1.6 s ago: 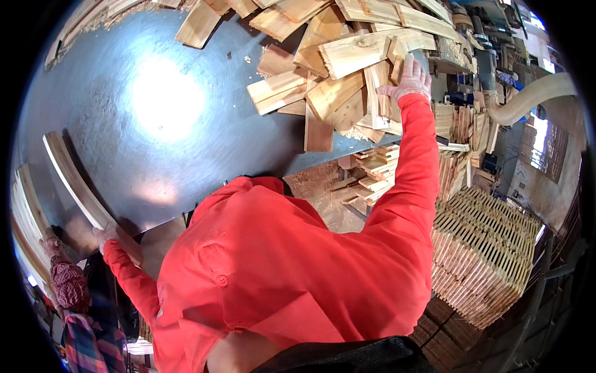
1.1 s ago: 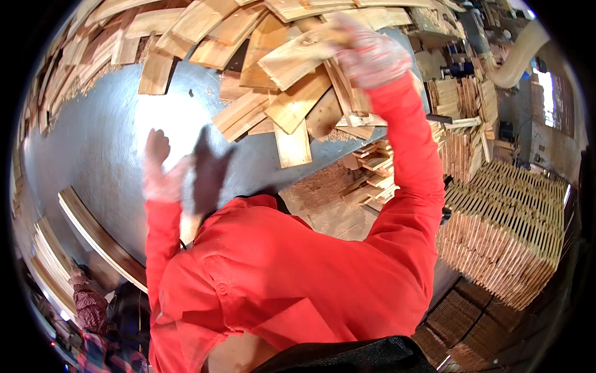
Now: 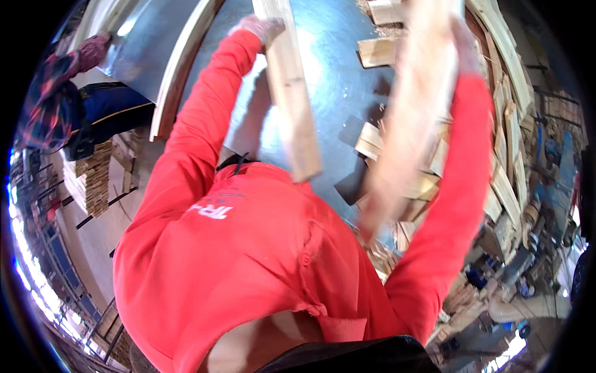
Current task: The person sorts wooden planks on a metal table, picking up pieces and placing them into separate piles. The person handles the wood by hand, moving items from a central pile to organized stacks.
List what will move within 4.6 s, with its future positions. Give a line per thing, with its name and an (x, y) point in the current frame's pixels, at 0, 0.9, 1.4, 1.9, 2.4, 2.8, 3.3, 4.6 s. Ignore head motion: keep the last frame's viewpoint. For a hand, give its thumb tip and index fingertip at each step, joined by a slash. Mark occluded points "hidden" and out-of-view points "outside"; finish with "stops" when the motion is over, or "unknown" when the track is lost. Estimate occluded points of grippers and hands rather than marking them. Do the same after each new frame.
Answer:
long pale plank: (291, 89) (238, 55) (215, 24) (192, 44) (192, 44) (192, 44) (192, 44) hidden
long pinkish plank: (414, 112) (248, 61) (218, 32) (202, 52) (202, 52) (202, 52) (202, 52) hidden
wide plank with a dark knot: (458, 174) (458, 174) (456, 177) (361, 35) (345, 65) (320, 58) (309, 37) (229, 46)
left hand: (284, 22)/(277, 24) (234, 88)/(226, 77) (207, 69)/(198, 46) (384, 87)/(391, 78) (342, 18)/(336, 13) (319, 19)/(321, 19) (304, 21)/(310, 22) (224, 62)/(219, 64)
right hand: (406, 41)/(398, 35) (265, 98)/(280, 80) (432, 168)/(451, 135) (404, 108)/(434, 81) (357, 152)/(361, 139) (327, 146)/(337, 124) (308, 147)/(352, 119) (428, 159)/(468, 169)

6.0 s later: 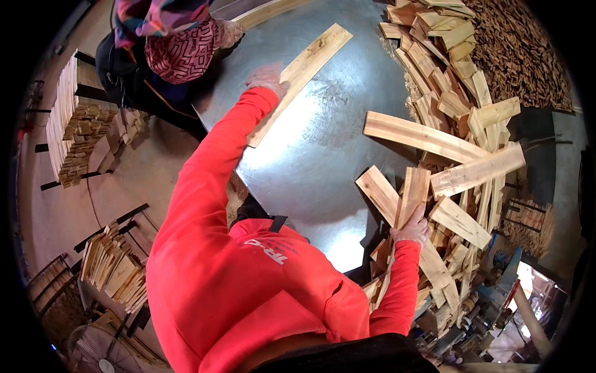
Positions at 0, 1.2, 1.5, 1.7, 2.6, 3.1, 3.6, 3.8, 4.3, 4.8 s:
wide plank with a dark knot: (298, 76) (269, 44) (269, 44) (269, 44) (269, 44) hidden hidden hidden hidden hidden
brown-streaked plank: (424, 137) (424, 137) (375, 80) (379, 91) (355, 110) (341, 111) (365, 115) (367, 115) (424, 198) (424, 198)
long yellowish plank: hidden (357, 145) (357, 145) (357, 145) (357, 145) (368, 145) (329, 112) (324, 111) (337, 136) (337, 136)
knotty reddish plank: hidden (427, 115) (471, 180) (472, 241) (347, 150) (327, 148) (326, 106) (322, 103) (330, 126) (330, 126)
wide cream plank: hidden (381, 215) (416, 242) (421, 269) (437, 223) (437, 223) (437, 223) (442, 222) (412, 231) (386, 209)
pale plank with tan grain: hidden hidden hidden hidden (442, 245) (442, 245) (442, 245) (442, 245) (442, 245) (423, 238)
left hand: (287, 86)/(276, 65) (326, 142)/(309, 116) (357, 126)/(352, 89) (341, 115)/(326, 87) (335, 153)/(331, 142) (323, 153)/(319, 139) (287, 156)/(274, 116) (280, 155)/(270, 116) (363, 217)/(364, 196) (369, 217)/(364, 202)
right hand: (395, 230)/(427, 205) (404, 155)/(423, 145) (466, 196)/(464, 186) (488, 248)/(488, 224) (365, 137)/(361, 135) (340, 158)/(368, 152) (330, 156)/(342, 141) (414, 215)/(446, 223) (408, 238)/(425, 227) (391, 235)/(415, 236)

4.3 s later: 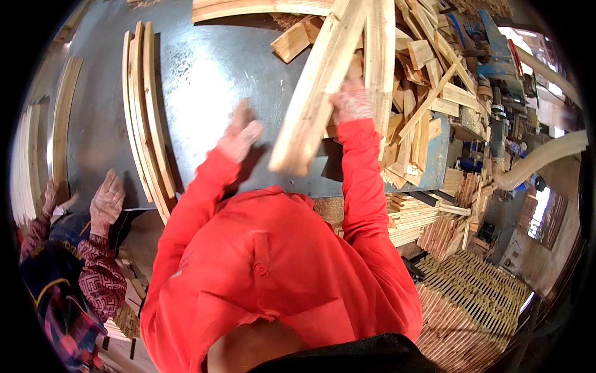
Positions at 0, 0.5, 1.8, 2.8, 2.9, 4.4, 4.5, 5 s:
wide cream plank: (317, 84) (269, 95) (156, 105) (120, 116) (116, 128) (120, 162) (120, 162) hidden
pale plank with tan grain: (380, 65) (345, 76) (169, 100) (128, 115) (124, 127) (127, 160) (127, 160) hidden
long striped plank: (265, 7) (265, 7) outside (136, 114) (132, 127) (135, 158) (135, 158) hidden
golden rough-edged plank: hidden hidden hidden hidden hidden (213, 108) (205, 106) (179, 127)
left hand: (254, 127)/(246, 107) (269, 117)/(261, 107) (180, 133)/(173, 134) (138, 173)/(118, 159) (134, 179)/(111, 165) (209, 104)/(214, 104) (201, 107)/(206, 107) (183, 130)/(184, 129)
right hand: (328, 91)/(338, 63) (312, 106)/(343, 80) (353, 11)/outside (345, 62)/(370, 47) (395, 83)/(430, 85) (368, 51)/(372, 27) (369, 48)/(372, 22) (212, 94)/(197, 57)

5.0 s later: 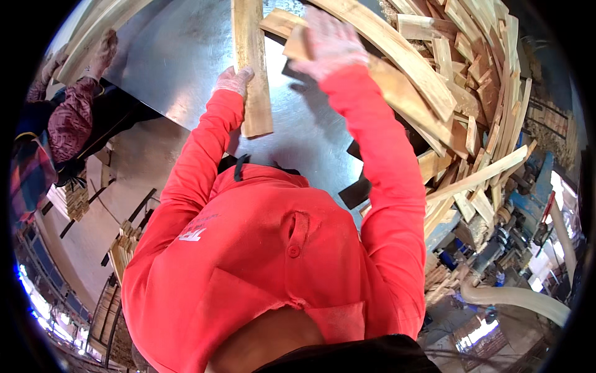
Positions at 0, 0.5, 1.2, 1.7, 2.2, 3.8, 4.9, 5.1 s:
golden rough-edged plank: (251, 65) (219, 69) (284, 79) (213, 57) (155, 48) (197, 29) hidden hidden
orange-tinted plank: (391, 86) (278, 33) (246, 89) (245, 77) (161, 51) (454, 100) stops
tan plank: (284, 25) (284, 25) (324, 30) hidden hidden hidden hidden hidden
long light tan plank: (400, 47) (400, 47) (400, 47) (400, 47) (321, 21) (236, 60) stops
wide brownish plank: hidden hidden hidden hidden hidden (431, 93) (414, 83) (414, 83)
wide knotty plank: hidden hidden hidden hidden hidden (473, 178) (341, 87) (373, 56)
pale knotty plank: hidden hidden hidden hidden hidden hidden (449, 124) (368, 85)
left hand: (248, 70)/(249, 70) (225, 67)/(222, 68) (260, 75)/(267, 68) (264, 73)/(263, 72) (168, 73)/(152, 60) (328, 67)/(351, 91) (314, 107)/(313, 93) (315, 101)/(315, 94)
right hand: (304, 59)/(315, 18) (302, 62)/(332, 30) (375, 75)/(368, 55) (311, 44)/(326, 8) (334, 82)/(373, 56) (385, 140)/(375, 112) (445, 129)/(438, 119) (326, 151)/(332, 140)

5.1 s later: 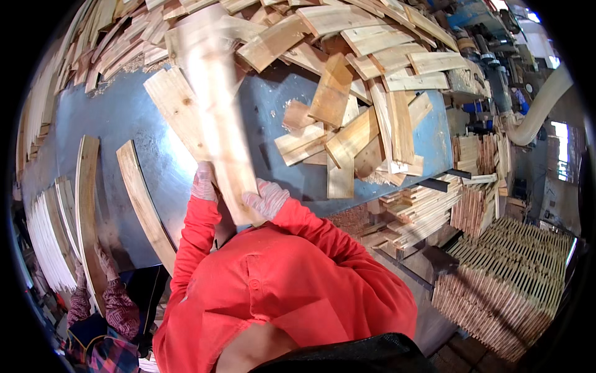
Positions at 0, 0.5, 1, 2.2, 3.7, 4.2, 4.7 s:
wide brownish plank: (197, 105) (197, 105) (197, 105) (166, 172) (128, 202) (110, 212) (115, 226)
wide knotty plank: (182, 117) (231, 178) (224, 184) (189, 152) (135, 197) (116, 210) (119, 224)
pale knotty plank: (219, 121) (198, 165) (189, 159) (212, 138) (142, 192) (121, 208) (123, 224)
wide tan-striped plank: hidden hidden (348, 123) (219, 133) (147, 189) (125, 206) (127, 223)
golden brown plank: hidden hidden hidden hidden (242, 15) outside (179, 139)
left hand: (210, 168)/(212, 161) (212, 180)/(214, 174) (207, 184)/(206, 177) (209, 156)/(182, 157) (164, 249)/(135, 247) (134, 239)/(109, 235) (199, 161)/(202, 153)
right hand: (243, 192)/(247, 178) (383, 55)/(370, 54) (310, 180)/(316, 164) (257, 188)/(253, 174) (92, 55)/(97, 37) (251, 44)/(271, 6) (269, 12)/outside

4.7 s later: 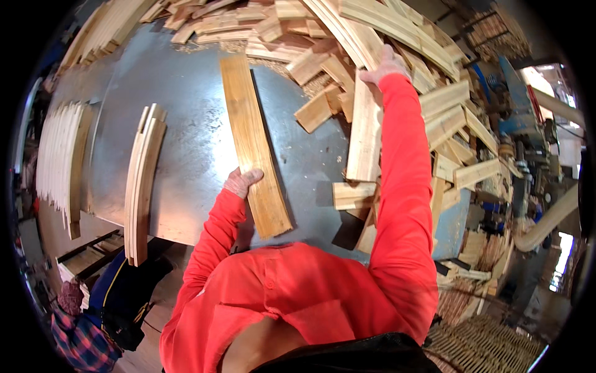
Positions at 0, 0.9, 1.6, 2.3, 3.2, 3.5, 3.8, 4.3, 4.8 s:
golden brown plank: (253, 145) (216, 171) (195, 156) (156, 170) (143, 186) hidden hidden hidden hidden
pink-streaked plank: (346, 30) (241, 163) (212, 162) (165, 167) (149, 188) hidden hidden hidden hidden
whitish plank: (366, 126) (366, 126) (240, 145) (168, 169) (156, 189) hidden hidden hidden hidden
wide orange-grained plank: hidden hidden (361, 102) (360, 138) (281, 162) (271, 149) (252, 111) (259, 114) (282, 113)
wide light plank with a reddish end: hidden hidden hidden hidden (387, 99) (352, 111) (283, 173) (281, 169) (280, 180)
wide pink and cream plank: hidden hidden hidden hidden hidden hidden hidden (365, 45) (256, 152)
long cream plank: hidden hidden hidden hidden (342, 148) (342, 148) (342, 148) (342, 148) (344, 160)
left hand: (260, 173)/(261, 166) (228, 183)/(232, 180) (215, 185)/(205, 177) (178, 212)/(151, 198) (286, 184)/(284, 172) (278, 181)/(277, 175) (283, 172)/(285, 164) (280, 163)/(282, 158) (274, 162)/(273, 162)
right hand: (366, 69)/(391, 45) (261, 207)/(265, 190) (236, 187)/(251, 157) (360, 205)/(371, 170) (370, 120)/(408, 102) (340, 151)/(374, 128) (339, 79)/(356, 48) (383, 70)/(398, 73) (326, 146)/(373, 131)

